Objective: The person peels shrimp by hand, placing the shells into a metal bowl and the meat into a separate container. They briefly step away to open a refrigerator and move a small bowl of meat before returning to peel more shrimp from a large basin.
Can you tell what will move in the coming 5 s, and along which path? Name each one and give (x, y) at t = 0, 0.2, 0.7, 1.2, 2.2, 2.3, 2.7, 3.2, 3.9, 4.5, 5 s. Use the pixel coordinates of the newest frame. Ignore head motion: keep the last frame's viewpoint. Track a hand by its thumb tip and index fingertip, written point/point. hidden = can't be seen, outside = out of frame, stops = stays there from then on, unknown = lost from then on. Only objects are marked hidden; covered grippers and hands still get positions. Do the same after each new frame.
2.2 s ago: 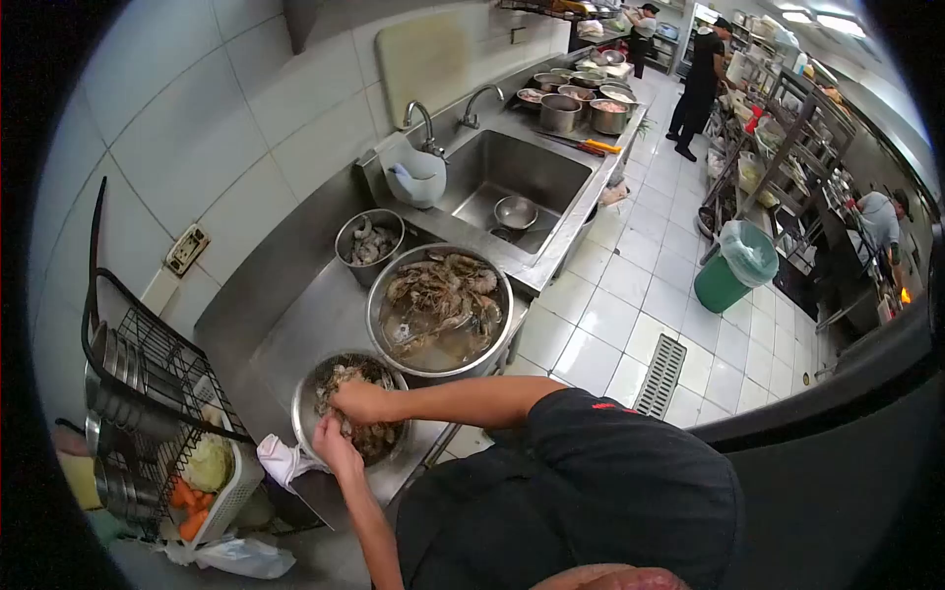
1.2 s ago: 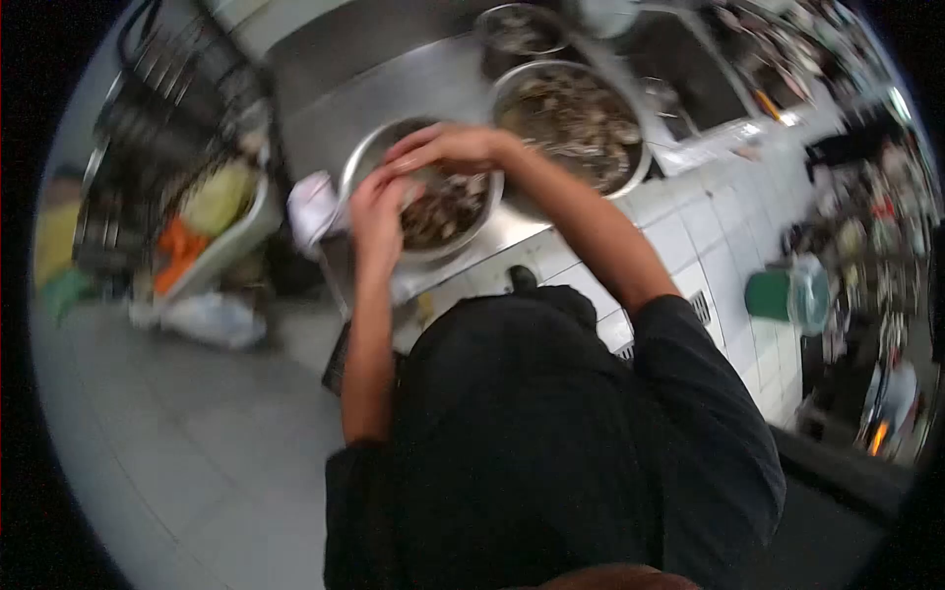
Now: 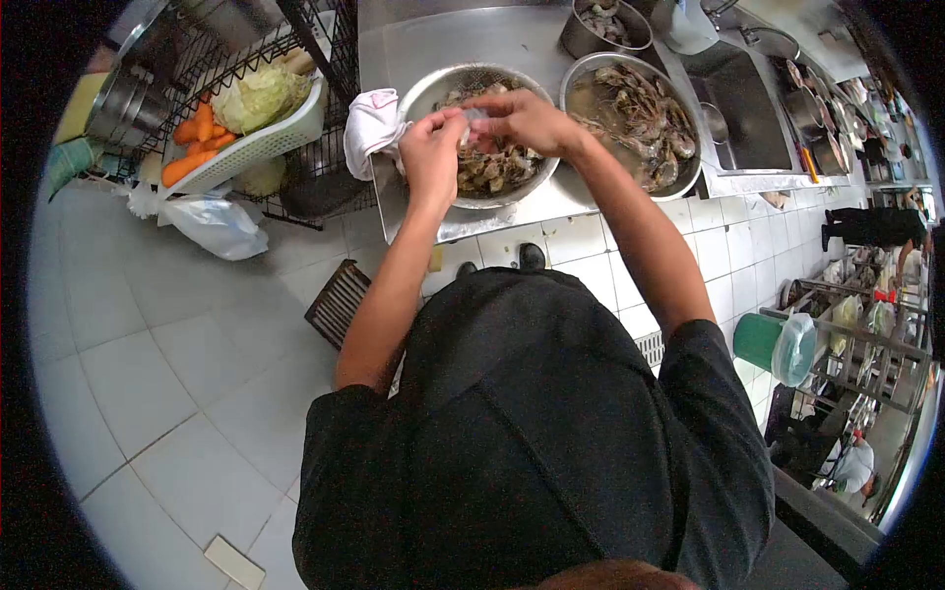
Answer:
raw shrimp: (471, 121) (492, 129) (640, 28) hidden hidden hidden hidden hidden hidden hidden hidden
raw shrimp: hidden hidden hidden hidden (637, 97) (625, 94) (525, 93) (489, 127) (538, 118) (518, 124) (528, 129)
left hand: (462, 119)/(461, 114) (482, 131)/(480, 129) (490, 109)/(456, 99) (624, 148)/(616, 144) (638, 101)/(633, 89) (624, 99)/(619, 87) (526, 102)/(519, 91) (484, 130)/(472, 122) (533, 108)/(542, 106) (515, 119)/(511, 111) (531, 124)/(511, 111)
right hand: (475, 124)/(462, 117) (508, 121)/(500, 113) (637, 26)/(631, 25) (616, 136)/(609, 123) (642, 110)/(636, 92) (627, 106)/(620, 92) (539, 107)/(525, 95) (500, 100)/(485, 90) (549, 123)/(545, 125) (531, 131)/(527, 128) (537, 128)/(529, 119)

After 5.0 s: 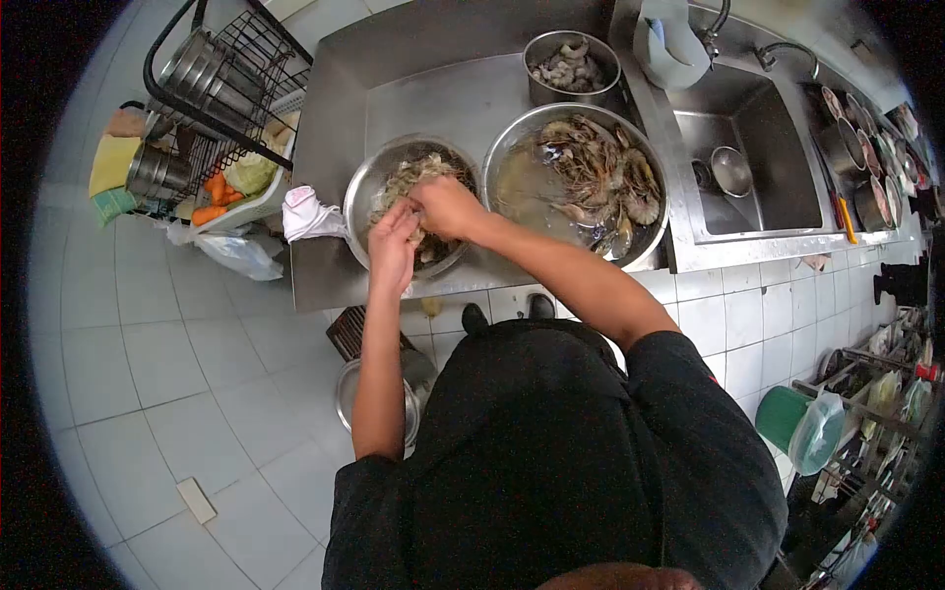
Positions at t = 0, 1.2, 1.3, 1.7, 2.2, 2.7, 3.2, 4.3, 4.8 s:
raw shrimp: (415, 215) (398, 249) (403, 252) (411, 250) (397, 239) (390, 228) (395, 240) (554, 181) (600, 81)
left hand: (409, 213)/(406, 196) (389, 236)/(388, 225) (398, 235)/(402, 221) (406, 235)/(408, 210) (401, 252)/(394, 227) (381, 233)/(388, 219) (397, 248)/(397, 238) (550, 191)/(541, 180) (613, 104)/(588, 83)
right hand: (423, 213)/(417, 205) (413, 244)/(391, 228) (417, 250)/(404, 234) (420, 243)/(410, 233) (403, 192)/(394, 185) (400, 228)/(389, 218) (419, 223)/(411, 219) (599, 250)/(599, 237) (608, 246)/(605, 235)

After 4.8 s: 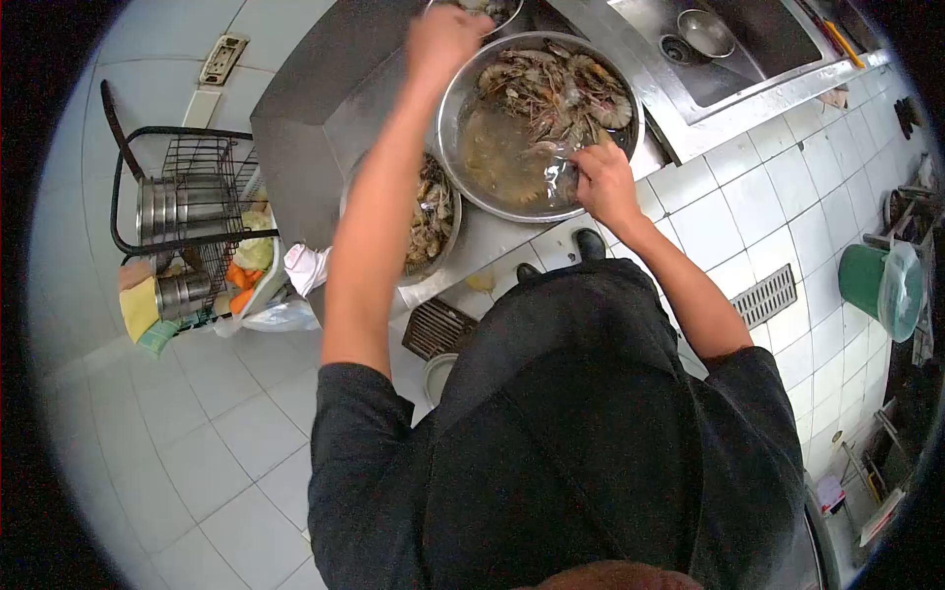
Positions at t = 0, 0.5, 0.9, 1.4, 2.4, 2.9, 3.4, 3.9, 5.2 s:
whole unpeeled shrimp: hidden (560, 155) (544, 159) (531, 160) (486, 133) (417, 169) (423, 177) (510, 351) (752, 378)
left hand: (500, 28)/(470, 23) (543, 175)/(540, 158) (540, 183)/(537, 164) (515, 163)/(503, 142) (459, 154)/(454, 135) (416, 184)/(413, 163) (306, 440)/(299, 438) unknown
right hand: (585, 168)/(576, 158) (590, 162)/(582, 152) (542, 174)/(549, 164) (541, 185)/(531, 145) (565, 130)/(555, 105) (434, 186)/(415, 146) (431, 160)/(427, 167) (528, 337)/(515, 345) (753, 375)/(753, 378)

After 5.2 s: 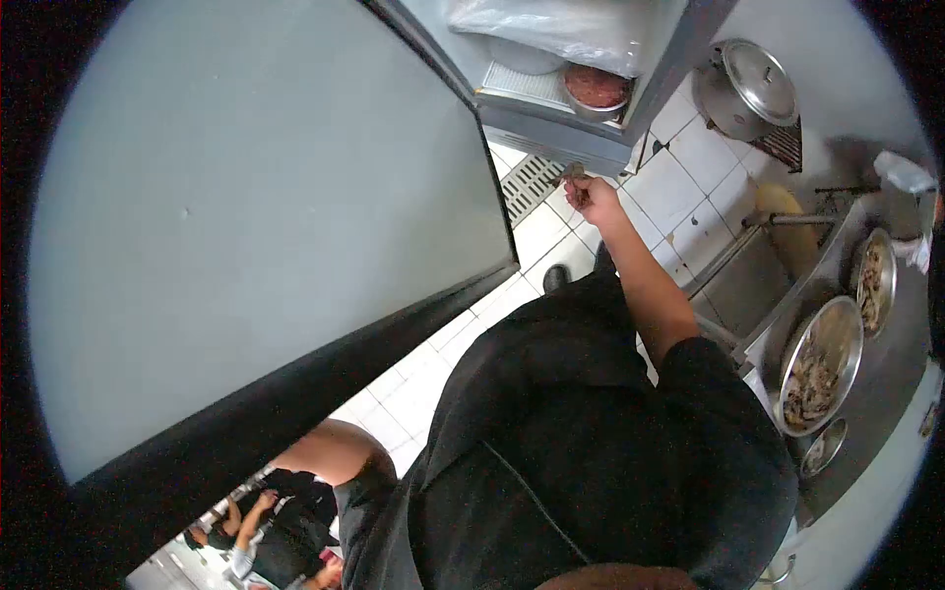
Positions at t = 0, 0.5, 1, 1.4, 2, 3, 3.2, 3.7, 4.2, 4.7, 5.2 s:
whole unpeeled shrimp: (573, 176) (627, 194) (642, 204) (646, 198) (643, 194) hidden hidden hidden hidden hidden hidden
refrigerator door: (258, 221) (291, 147) (427, 10) (427, 10) (427, 10) (427, 10) (427, 10) (427, 10) (427, 10) (427, 10) (354, 151)
small metal bowl of red meat: (596, 88) (596, 88) (606, 97) (593, 102) (602, 90) (499, 62) (496, 73) (479, 33) outside stops
left hand: (177, 324)/(180, 315) (515, 266)/(513, 269) (583, 106)/(575, 101) (576, 111)/(566, 110) (583, 86)/(578, 92) (484, 101)/(483, 98) (486, 105)/(485, 103) (472, 69)/(466, 66) (497, 33)/(496, 33) (505, 308)/(503, 312) (481, 310)/(464, 298)
right hand: (576, 180)/(570, 176) (630, 204)/(624, 200) (641, 216)/(638, 207) (647, 203)/(645, 198) (646, 202)/(641, 194) (651, 194)/(646, 191) (670, 237)/(665, 235) (665, 248)/(663, 247) (668, 245)/(665, 242) (752, 180)/(748, 170) (877, 290)/(878, 283)

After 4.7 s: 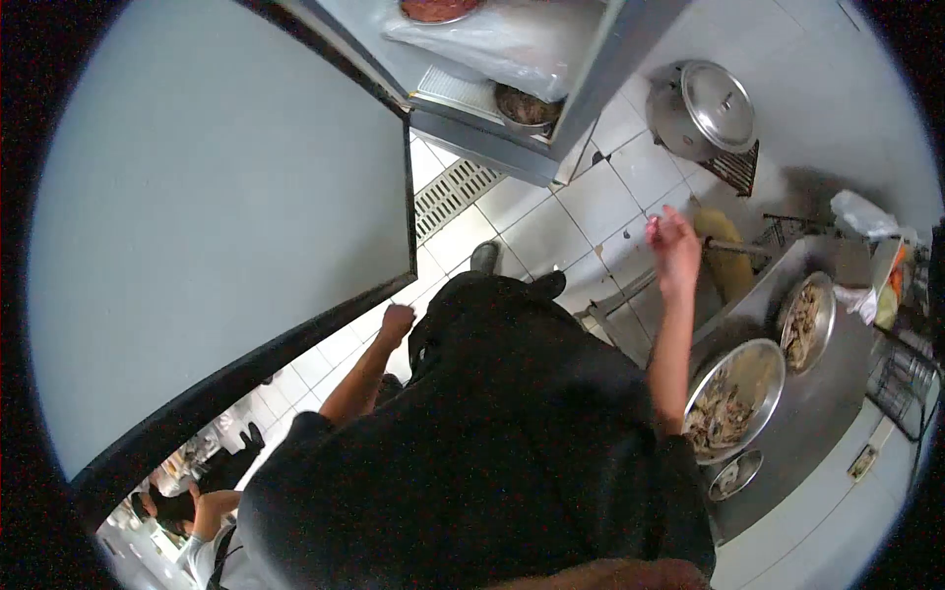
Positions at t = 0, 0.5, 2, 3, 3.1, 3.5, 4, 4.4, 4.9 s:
raw shrimp: hidden hidden hidden (779, 401) (776, 400) (811, 374) (850, 304) (799, 387) (768, 404)
refrigerator door: (229, 214) (222, 214) (850, 91) stops
left hand: (409, 320)/(408, 322) (385, 322)/(370, 308) (772, 383)/(774, 384) (776, 396)/(778, 402) (776, 396)/(776, 401) (817, 373)/(816, 378) (856, 314)/(850, 315) (798, 388)/(800, 394) (775, 405)/(769, 406)
right hand: (664, 221)/(663, 208) (798, 343)/(802, 335) (734, 426)/(741, 418) (780, 401)/(776, 403) (779, 397)/(773, 399) (806, 370)/(801, 373) (841, 342)/(839, 346) (755, 370)/(752, 371) (768, 403)/(767, 395)

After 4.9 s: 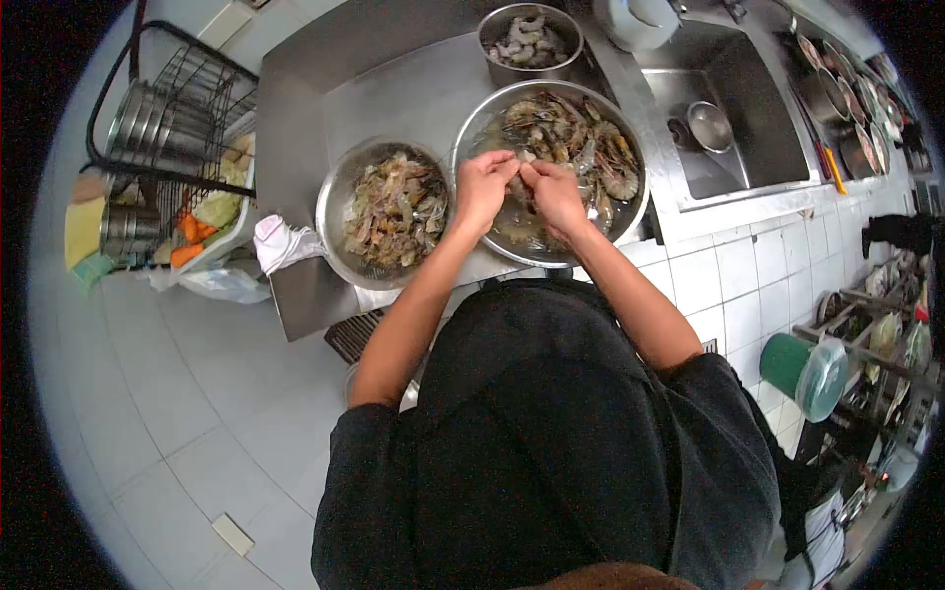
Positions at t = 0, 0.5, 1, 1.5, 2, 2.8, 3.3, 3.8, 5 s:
raw shrimp: (523, 164) (440, 190) (394, 219) (369, 230) (372, 244) (356, 227) (347, 239) (360, 243) (364, 239)
left hand: (515, 161)/(514, 155) (424, 175)/(446, 177) (379, 213)/(395, 206) (376, 239)/(374, 214) (368, 249)/(360, 231) (368, 236)/(352, 206) (341, 252)/(341, 234) (354, 243)/(352, 236) (363, 242)/(356, 243)
right hand: (524, 168)/(516, 174) (440, 193)/(442, 189) (391, 215)/(388, 207) (377, 222)/(366, 222) (382, 250)/(365, 236) (378, 235)/(372, 225) (376, 181)/(375, 170) (378, 241)/(368, 233) (368, 217)/(365, 214)

